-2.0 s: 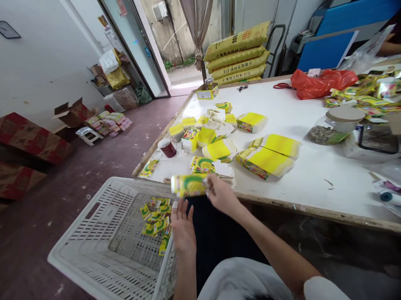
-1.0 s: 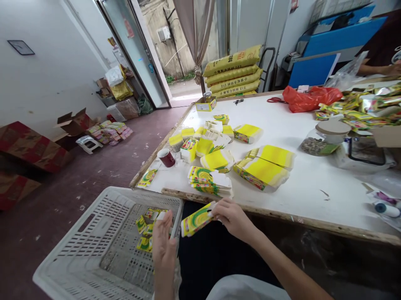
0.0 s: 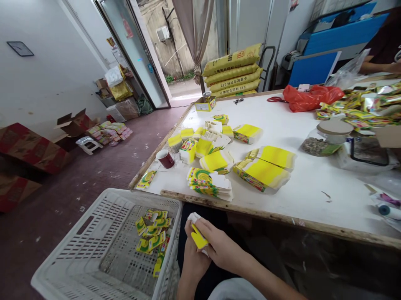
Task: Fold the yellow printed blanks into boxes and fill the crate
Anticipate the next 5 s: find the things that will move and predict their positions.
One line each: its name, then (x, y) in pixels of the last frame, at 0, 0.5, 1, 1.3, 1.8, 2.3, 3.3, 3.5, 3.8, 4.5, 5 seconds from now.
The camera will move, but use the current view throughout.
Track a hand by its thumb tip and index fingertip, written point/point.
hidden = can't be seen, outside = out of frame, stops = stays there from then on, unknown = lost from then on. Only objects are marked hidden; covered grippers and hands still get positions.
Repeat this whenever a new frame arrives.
yellow printed box blank: (200, 238) (200, 232) (166, 229) (147, 237) (128, 266) stops
yellow printed box blank: hidden hidden (206, 178) (202, 177) (193, 189) (178, 233) (198, 232) (207, 235) (206, 237) (200, 234) (178, 242)
left hand: (209, 240)/(197, 223) (205, 244)/(197, 221) (180, 229)/(165, 223) (169, 230)/(143, 235) (174, 240)/(172, 220) (163, 244)/(180, 228) (206, 244)/(197, 225) (212, 245)/(199, 222) (209, 245)/(201, 227) (205, 247)/(199, 225) (161, 234)/(170, 228)
right hand: (202, 249)/(189, 220) (209, 241)/(197, 235) (205, 226)/(203, 206) (214, 185)/(213, 179) (208, 203)/(208, 197) (192, 254)/(192, 229) (203, 235)/(200, 215) (203, 228)/(199, 211) (201, 238)/(194, 215) (212, 243)/(203, 236) (216, 196)/(215, 198)

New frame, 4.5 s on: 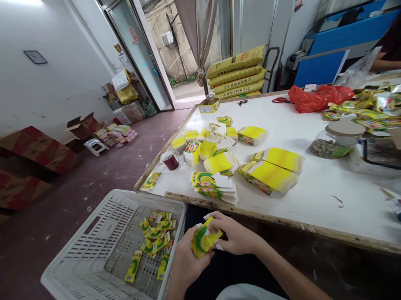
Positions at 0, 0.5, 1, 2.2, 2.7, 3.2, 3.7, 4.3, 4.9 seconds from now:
yellow printed box blank: (205, 238) (182, 245) (160, 252) stops
yellow printed box blank: (210, 180) (210, 180) (205, 180) (184, 236) (203, 242) (214, 242) (207, 243) (207, 238) (202, 240)
left hand: (210, 251)/(204, 228) (166, 237)/(175, 231) (186, 231)/(186, 228) (169, 240)/(183, 233) (198, 258)/(188, 221) (223, 254)/(210, 228) (216, 249)/(209, 228) (213, 251)/(205, 229) (210, 248)/(201, 228)
right hand: (218, 248)/(208, 240) (221, 199)/(220, 201) (215, 187)/(214, 182) (201, 250)/(196, 236) (217, 231)/(210, 242) (206, 233)/(197, 225) (214, 245)/(196, 227) (219, 250)/(208, 241) (210, 243)/(196, 227)

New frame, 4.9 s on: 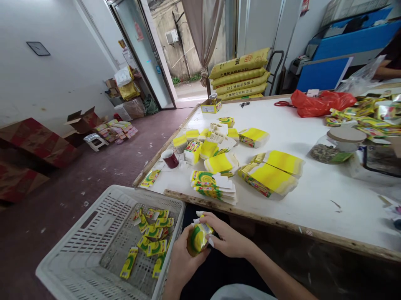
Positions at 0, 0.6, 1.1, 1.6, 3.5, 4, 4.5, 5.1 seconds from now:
yellow printed box blank: (200, 238) (199, 239) (201, 243) (136, 237) hidden hidden hidden hidden
yellow printed box blank: hidden hidden (209, 179) (205, 180) (195, 233) (203, 237) (211, 236) (213, 235)
left hand: (208, 247)/(199, 226) (206, 251)/(200, 230) (209, 251)/(204, 230) (152, 231)/(130, 230) (185, 229)/(191, 222) (211, 249)/(195, 217) (215, 238)/(210, 223) (219, 247)/(213, 222)
right hand: (208, 241)/(194, 225) (202, 248)/(197, 234) (208, 253)/(198, 238) (216, 189)/(217, 180) (208, 239)/(209, 229) (223, 232)/(220, 242) (218, 226)/(210, 214) (214, 241)/(205, 220)

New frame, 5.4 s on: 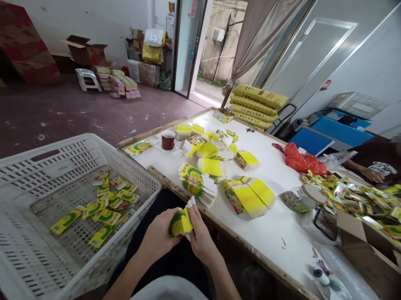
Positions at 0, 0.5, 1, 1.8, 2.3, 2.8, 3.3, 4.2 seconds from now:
yellow printed box blank: hidden (195, 177) (196, 174) (167, 213) (182, 220) (192, 228) (187, 220) (172, 218)
left hand: (178, 232)/(181, 213) (178, 225)/(175, 205) (164, 208)/(158, 202) (167, 214)/(167, 206) (173, 233)/(168, 195) (186, 238)/(192, 219) (176, 232)/(181, 212) (174, 229)/(171, 210)
right hand: (187, 227)/(185, 205) (183, 223)/(188, 201) (202, 184)/(204, 182) (177, 229)/(180, 215) (196, 221)/(189, 228) (190, 223)/(181, 211) (192, 223)/(193, 204) (176, 221)/(173, 209)

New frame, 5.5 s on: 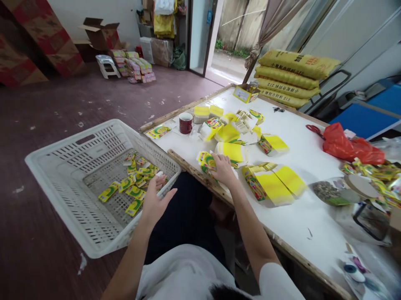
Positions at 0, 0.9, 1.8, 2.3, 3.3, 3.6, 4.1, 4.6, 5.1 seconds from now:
yellow printed box blank: (208, 160) (219, 160) (199, 193) (209, 200) (200, 205) (199, 204) (199, 201) (200, 203) (196, 193)
left hand: (174, 187)/(161, 175) (193, 200)/(190, 189) (187, 189)/(194, 188) (209, 219)/(205, 196) (201, 218)/(197, 197) (200, 216)/(198, 196) (201, 213)/(199, 194) (203, 215)/(199, 195) (197, 202)/(190, 183)
right hand: (210, 169)/(211, 154) (224, 169)/(229, 165) (215, 200)/(214, 199) (216, 202)/(229, 183) (210, 213)/(200, 201) (207, 210)/(200, 198) (205, 209)/(200, 195) (207, 210)/(202, 202) (201, 203)/(212, 180)

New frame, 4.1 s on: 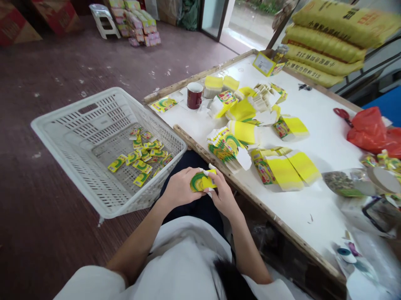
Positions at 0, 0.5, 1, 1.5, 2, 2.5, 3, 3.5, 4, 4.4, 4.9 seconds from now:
yellow printed box blank: (204, 180) (205, 182) (201, 172) hidden hidden hidden hidden hidden hidden hidden hidden
yellow printed box blank: hidden hidden (231, 145) (230, 146) (224, 139) (224, 136) (182, 168) (191, 173) (186, 172) (199, 172) (201, 173)
left hand: (204, 191)/(204, 173) (207, 193)/(204, 174) (201, 181)/(195, 162) (180, 165)/(166, 151) (184, 168)/(177, 158) (191, 174)/(188, 166) (170, 158)/(186, 157) (197, 173)/(198, 168) (181, 167)/(188, 166) (197, 168)/(200, 170) (177, 165)/(179, 156)
right hand: (209, 188)/(205, 174) (211, 188)/(206, 181) (206, 182)/(219, 160) (243, 156)/(251, 152) (228, 149)/(233, 146) (227, 148)/(233, 144) (191, 188)/(197, 183) (198, 186)/(203, 184) (187, 189)/(192, 177) (207, 178)/(205, 176) (215, 182)/(210, 180)

